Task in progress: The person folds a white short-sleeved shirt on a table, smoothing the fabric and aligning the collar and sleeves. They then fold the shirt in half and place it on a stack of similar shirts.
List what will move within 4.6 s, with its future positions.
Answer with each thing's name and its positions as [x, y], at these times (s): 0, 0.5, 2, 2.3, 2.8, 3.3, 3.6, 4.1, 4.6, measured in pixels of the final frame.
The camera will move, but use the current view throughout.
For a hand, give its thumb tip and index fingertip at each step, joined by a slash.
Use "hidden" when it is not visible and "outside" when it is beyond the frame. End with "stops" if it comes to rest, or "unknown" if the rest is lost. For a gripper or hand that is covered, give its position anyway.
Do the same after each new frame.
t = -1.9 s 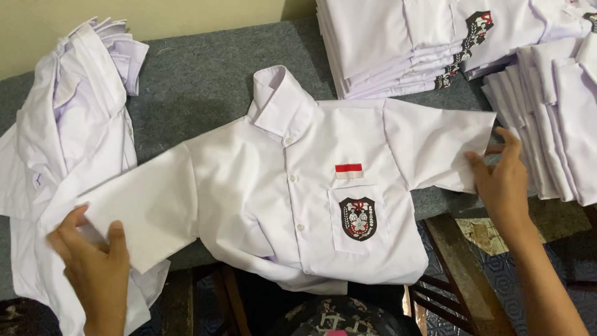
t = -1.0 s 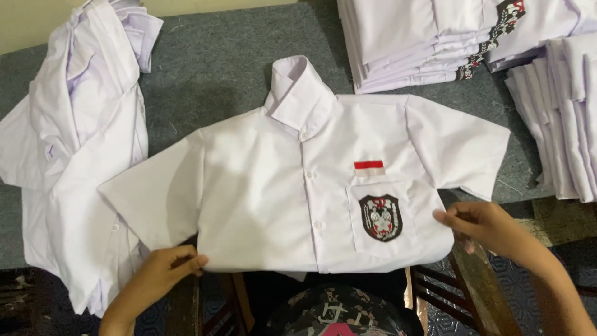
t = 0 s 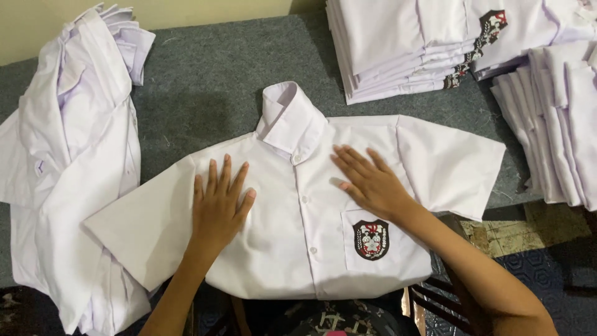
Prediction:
white short-sleeved shirt with badge: [306, 207] [308, 205] [304, 195] stops
left hand: [252, 192]/[246, 164] [181, 191]/[181, 165] [310, 122]/[305, 102] [287, 107]/[293, 96] [289, 115]/[293, 112] [289, 120]/[287, 102] [301, 120]/[309, 112] [308, 118]/[300, 114] [284, 107]/[277, 86]
right hand: [338, 185]/[331, 157] [408, 148]/[405, 127] [304, 122]/[310, 106] [321, 109]/[316, 106] [311, 114]/[303, 105] [307, 126]/[312, 108] [310, 126]/[314, 109] [302, 116]/[306, 100] [309, 111]/[305, 109]

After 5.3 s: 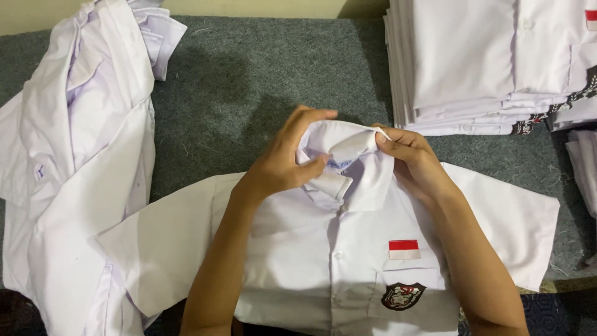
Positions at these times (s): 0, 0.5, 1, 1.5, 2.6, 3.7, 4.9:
left hand: [322, 163]/[333, 118] [338, 160]/[346, 144] [338, 148]/[342, 139] [338, 145]/[342, 143] [307, 156]/[312, 148] [315, 140]/[309, 142] [301, 129]/[315, 129]
right hand: [373, 137]/[364, 154] [364, 147]/[360, 140] [373, 144]/[364, 153] [371, 138]/[366, 151] [371, 134]/[365, 135] [340, 155]/[340, 149] [333, 175]/[338, 152]

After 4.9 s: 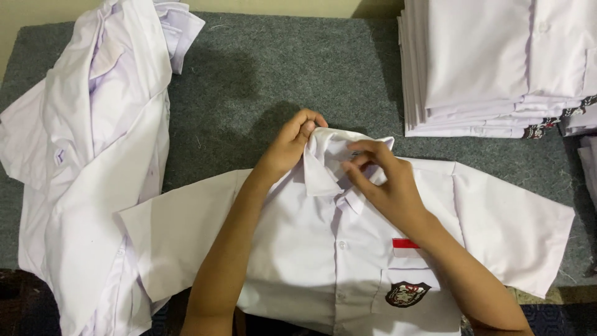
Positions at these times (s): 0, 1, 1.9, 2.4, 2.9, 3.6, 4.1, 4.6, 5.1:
left hand: [312, 124]/[325, 125] [318, 126]/[319, 115] [312, 172]/[307, 157] [306, 171]/[309, 157] [332, 146]/[329, 144] [310, 126]/[307, 124] [311, 157]/[311, 143] [316, 155]/[314, 132] [330, 160]/[320, 140]
right hand: [342, 170]/[347, 147] [324, 200]/[333, 197] [350, 150]/[358, 136] [370, 148]/[371, 142] [360, 141]/[360, 131] [326, 198]/[334, 196] [376, 147]/[364, 131] [359, 166]/[365, 151] [362, 144]/[362, 153]

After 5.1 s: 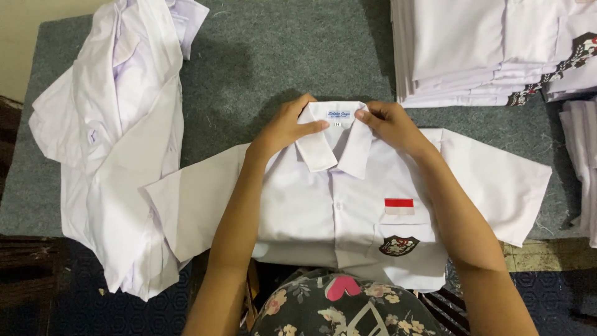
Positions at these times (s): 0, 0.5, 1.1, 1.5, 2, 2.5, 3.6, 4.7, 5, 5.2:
left hand: [327, 128]/[318, 111] [317, 97]/[303, 120] [311, 98]/[303, 121] [311, 100]/[303, 121] [310, 88]/[302, 118] [322, 102]/[316, 100] [348, 150]/[345, 161] [357, 148]/[353, 146] [356, 142]/[354, 138] [355, 137]/[354, 134]
right hand: [356, 113]/[357, 122] [315, 147]/[324, 123] [307, 168]/[309, 141] [306, 171]/[308, 140] [373, 114]/[375, 102] [351, 129]/[363, 115] [377, 161]/[381, 156] [376, 147]/[373, 128] [364, 148]/[363, 137] [365, 143]/[366, 137]

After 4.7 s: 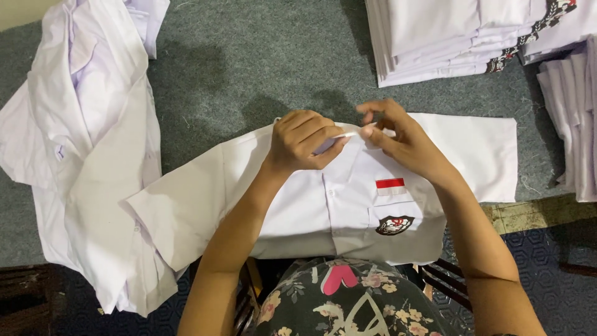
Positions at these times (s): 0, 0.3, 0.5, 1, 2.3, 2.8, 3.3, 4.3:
white short-sleeved shirt with badge: [334, 190] [334, 190] [333, 190] [332, 189] [325, 151] [326, 154] [327, 155] [334, 155]
left hand: [345, 134]/[341, 133] [343, 128]/[340, 125] [342, 124]/[340, 120] [280, 95]/[281, 114] [304, 75]/[288, 48] [306, 81]/[288, 52] [347, 78]/[349, 61] [387, 82]/[379, 71]
right hand: [364, 131]/[358, 111] [352, 134]/[350, 122] [352, 128]/[352, 121] [341, 110]/[338, 101] [308, 71]/[320, 42] [310, 72]/[320, 45] [461, 87]/[467, 75] [496, 90]/[549, 61]

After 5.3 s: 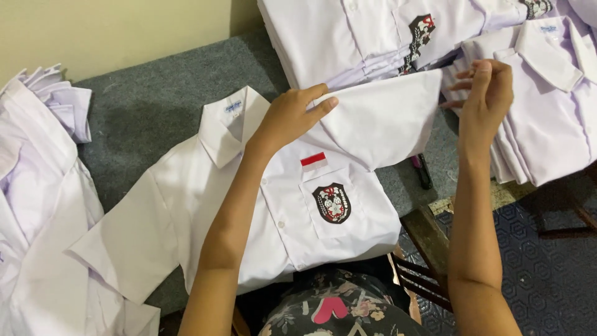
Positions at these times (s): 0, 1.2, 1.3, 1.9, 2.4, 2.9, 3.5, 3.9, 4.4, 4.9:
white short-sleeved shirt with badge: [272, 187] [267, 191] [267, 191] [265, 190] [264, 190] [266, 196] [225, 213] [222, 232] [226, 228] [207, 85]
left hand: [335, 101]/[315, 112] [316, 103]/[315, 107] [315, 104]/[315, 106] [315, 106]/[314, 104] [304, 94]/[306, 99] [326, 118]/[322, 117] [152, 90]/[139, 109] [136, 170]/[130, 168] [141, 168]/[150, 155] [126, 117]/[129, 101]
right hand: [484, 65]/[474, 67] [395, 121]/[378, 133] [400, 113]/[390, 108] [411, 94]/[412, 82] [366, 115]/[359, 108] [372, 184]/[398, 195] [321, 242]/[315, 208] [280, 300]/[288, 259] [279, 257]/[290, 239] [375, 16]/[380, 44]

